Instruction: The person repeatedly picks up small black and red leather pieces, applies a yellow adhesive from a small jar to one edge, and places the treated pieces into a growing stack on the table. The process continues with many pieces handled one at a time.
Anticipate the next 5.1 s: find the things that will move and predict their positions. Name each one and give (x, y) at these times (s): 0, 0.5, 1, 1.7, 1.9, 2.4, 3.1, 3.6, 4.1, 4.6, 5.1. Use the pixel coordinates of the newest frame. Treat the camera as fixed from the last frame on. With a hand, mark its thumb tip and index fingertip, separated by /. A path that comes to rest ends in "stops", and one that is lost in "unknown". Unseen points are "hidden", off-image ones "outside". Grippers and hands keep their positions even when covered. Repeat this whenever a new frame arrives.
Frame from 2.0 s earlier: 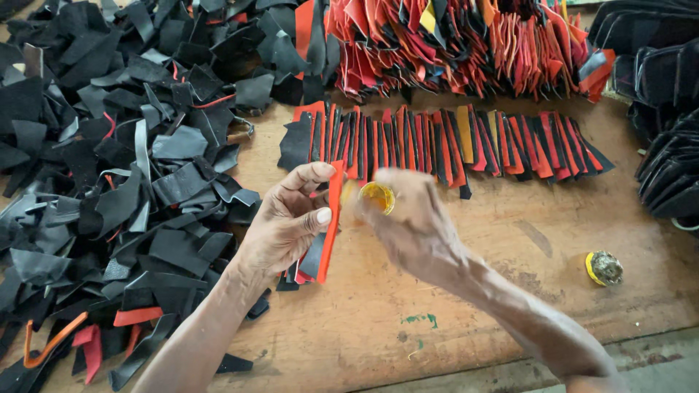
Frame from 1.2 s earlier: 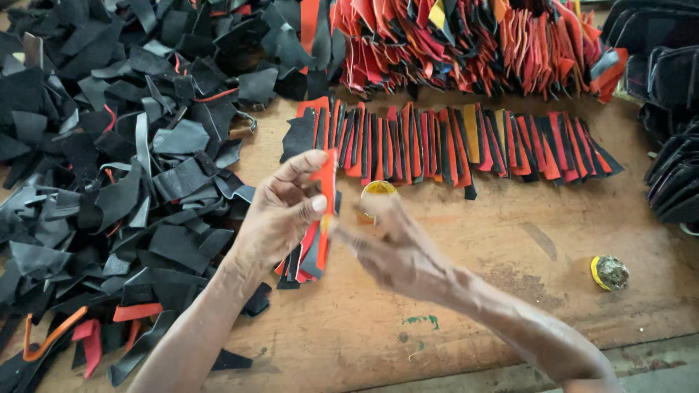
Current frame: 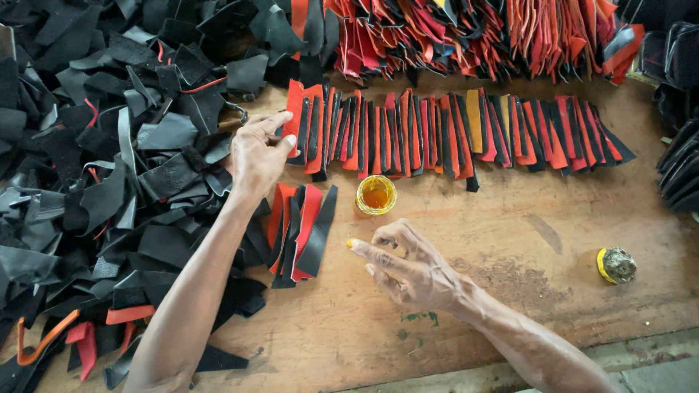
orange-red leather strip: (294, 118) (295, 121) (291, 132) stops
black leather strip: (319, 231) (319, 231) (327, 219) (319, 197) (330, 206) (337, 227) (327, 196) (322, 183) (325, 185) (333, 203) (336, 207)
left hand: (291, 141)/(288, 115) (295, 147)/(293, 120) (318, 220)/(318, 205) (321, 199)/(327, 176) (324, 202)/(329, 168) (329, 220)/(340, 185) (320, 211)/(323, 150) (315, 197)/(314, 139) (320, 199)/(317, 142) (325, 205)/(332, 161) (328, 213)/(336, 170)
right hand: (376, 270)/(353, 245) (374, 266)/(355, 241) (395, 232)/(380, 193) (407, 232)/(400, 193) (416, 235)/(445, 154) (376, 258)/(367, 157) (361, 285)/(342, 230) (358, 298)/(331, 261) (365, 261)/(339, 228) (382, 206)/(354, 187) (371, 199)/(353, 169)

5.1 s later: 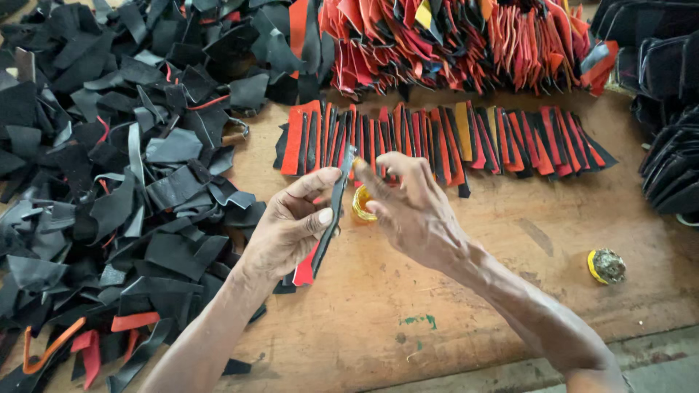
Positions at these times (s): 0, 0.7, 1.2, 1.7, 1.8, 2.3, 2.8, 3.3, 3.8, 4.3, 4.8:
black leather strip: (335, 210) (345, 202) (268, 158) (290, 133) (285, 137) (289, 139) (290, 137) (286, 144) stops
bright red leather strip: (306, 263) (306, 263) (306, 263) (306, 263) (306, 263) (306, 263) (306, 263) (306, 263) (306, 240) (317, 212) (341, 231)
left hand: (327, 216)/(335, 177) (324, 212)/(326, 170) (275, 163)/(273, 145) (240, 128)/(271, 125) (262, 136)/(266, 123) (287, 143)/(288, 126) (288, 148)/(290, 133) (308, 213)/(305, 198) (309, 212)/(314, 196) (317, 211)/(323, 182) (329, 221)/(336, 191)
right hand: (368, 204)/(350, 175) (354, 242)/(339, 206) (377, 276)/(359, 252) (375, 275)/(357, 251) (375, 275)/(357, 252) (373, 278)/(352, 255) (373, 278)/(352, 254) (395, 244)/(380, 200) (383, 233)/(372, 208) (408, 218)/(414, 165) (371, 264)/(365, 178)

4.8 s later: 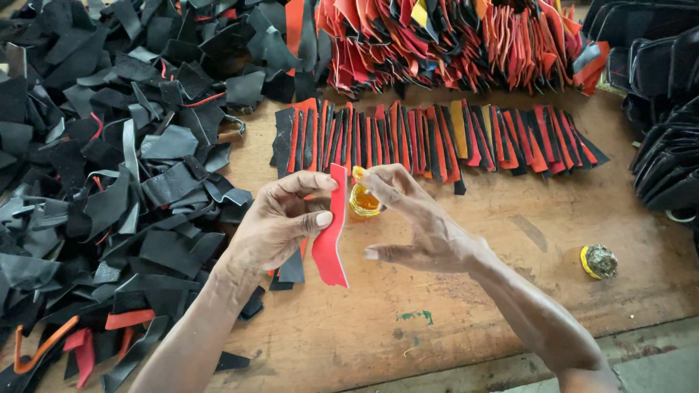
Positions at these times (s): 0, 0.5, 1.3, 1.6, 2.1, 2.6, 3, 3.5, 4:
bright red leather strip: (332, 226) (329, 217) (313, 193) (314, 195) (325, 210) (329, 223) (336, 227) (325, 219) (258, 143)
left hand: (325, 217)/(331, 186) (318, 230)/(328, 164) (309, 204)/(306, 141) (310, 205)/(306, 140) (319, 221)/(321, 157) (321, 233)/(332, 169) (327, 240)/(339, 175) (319, 231)/(322, 165) (255, 172)/(263, 156)
right hand: (367, 259)/(360, 173) (356, 266)/(345, 187) (340, 264)/(331, 237) (356, 261)/(328, 255) (371, 217)/(349, 196) (381, 206)/(368, 184) (374, 220)/(356, 210) (353, 233)/(337, 207) (372, 264)/(360, 240)

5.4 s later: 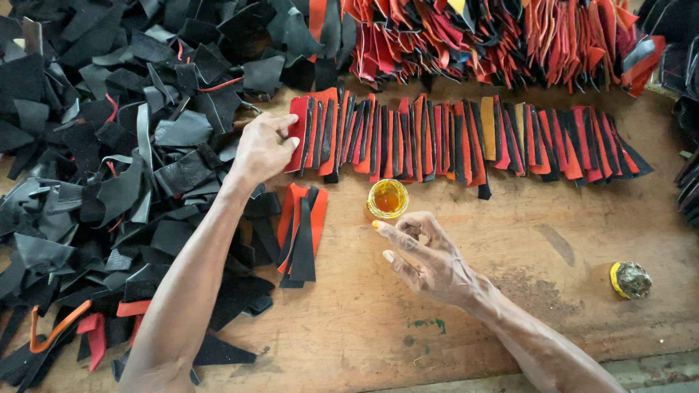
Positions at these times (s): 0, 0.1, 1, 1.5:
left hand: (293, 141)/(293, 118) (294, 141)/(294, 117) (295, 143)/(295, 120) (312, 225)/(300, 211)
right hand: (388, 259)/(379, 226) (388, 257)/(379, 225) (403, 233)/(404, 198) (398, 239)/(390, 200)

